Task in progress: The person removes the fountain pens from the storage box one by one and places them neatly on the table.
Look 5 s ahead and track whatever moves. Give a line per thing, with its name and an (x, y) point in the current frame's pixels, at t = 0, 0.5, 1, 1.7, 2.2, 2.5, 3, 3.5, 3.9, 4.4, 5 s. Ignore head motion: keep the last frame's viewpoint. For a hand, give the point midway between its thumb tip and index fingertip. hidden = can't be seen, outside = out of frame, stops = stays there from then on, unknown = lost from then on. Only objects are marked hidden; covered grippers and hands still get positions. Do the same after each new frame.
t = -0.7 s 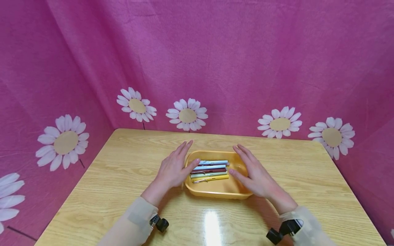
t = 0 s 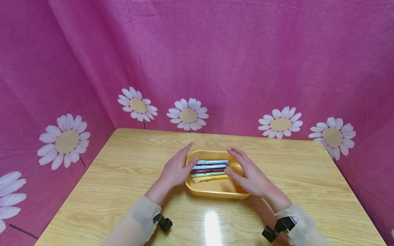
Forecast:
light blue fountain pen: (209, 167) (209, 167) (209, 167) (209, 167) (209, 167) (209, 167) (209, 168) (211, 165) (214, 164) (221, 162) (232, 161)
right hand: (228, 158) (226, 158) (223, 159) (218, 163) (217, 165) (217, 166) (217, 167) (220, 166) (222, 164) (229, 162) (240, 162)

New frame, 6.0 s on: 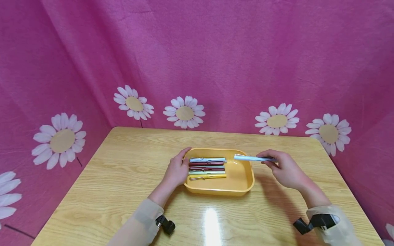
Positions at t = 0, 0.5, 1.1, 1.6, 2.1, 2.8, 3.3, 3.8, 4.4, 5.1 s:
light blue fountain pen: (255, 159) (266, 159) (273, 161) (275, 165) stops
right hand: (260, 159) (271, 160) (278, 161) (279, 165) (279, 167) (277, 166) (276, 166) (275, 164) (264, 156) (245, 152)

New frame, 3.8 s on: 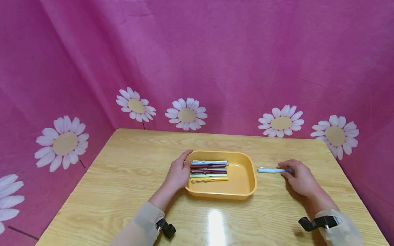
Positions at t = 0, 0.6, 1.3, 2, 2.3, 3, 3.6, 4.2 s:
right hand: (279, 167) (267, 159) (248, 155) (230, 158) (225, 159) (217, 163) (212, 171) (212, 175)

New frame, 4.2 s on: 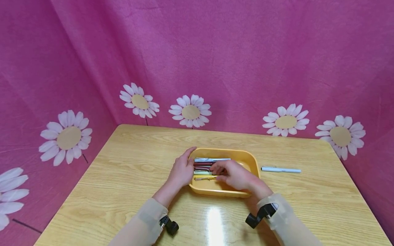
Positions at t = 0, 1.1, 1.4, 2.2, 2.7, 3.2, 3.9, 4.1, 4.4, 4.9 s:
yellow fountain pen: (212, 177) (213, 175) (215, 171) (228, 169) (241, 170) (255, 171) (280, 173) (285, 174) (293, 175) (298, 178)
right hand: (215, 173) (217, 173) (219, 170) (230, 168) (244, 170) (255, 171) (277, 172) (282, 172) (288, 173) (295, 175)

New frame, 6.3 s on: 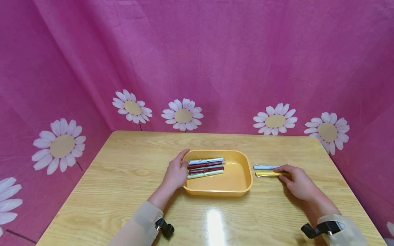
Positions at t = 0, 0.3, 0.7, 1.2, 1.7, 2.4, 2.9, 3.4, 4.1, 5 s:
right hand: (275, 172) (274, 172) (274, 172) (273, 168) (267, 164) (255, 162) (248, 160) (239, 160) (226, 163) (213, 166)

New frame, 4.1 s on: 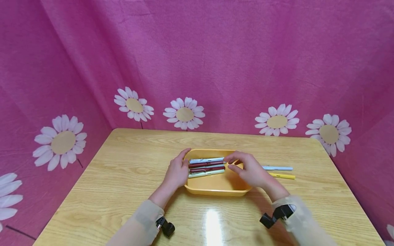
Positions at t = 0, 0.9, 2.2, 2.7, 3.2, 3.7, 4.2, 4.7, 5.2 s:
pale green fountain pen: (207, 174) (207, 174) (206, 174) (206, 175) (208, 177) (208, 169) (210, 167) (217, 165) (225, 163)
right hand: (227, 162) (215, 166) (211, 172) (212, 172) (213, 172) (213, 168) (214, 167) (222, 165) (229, 163)

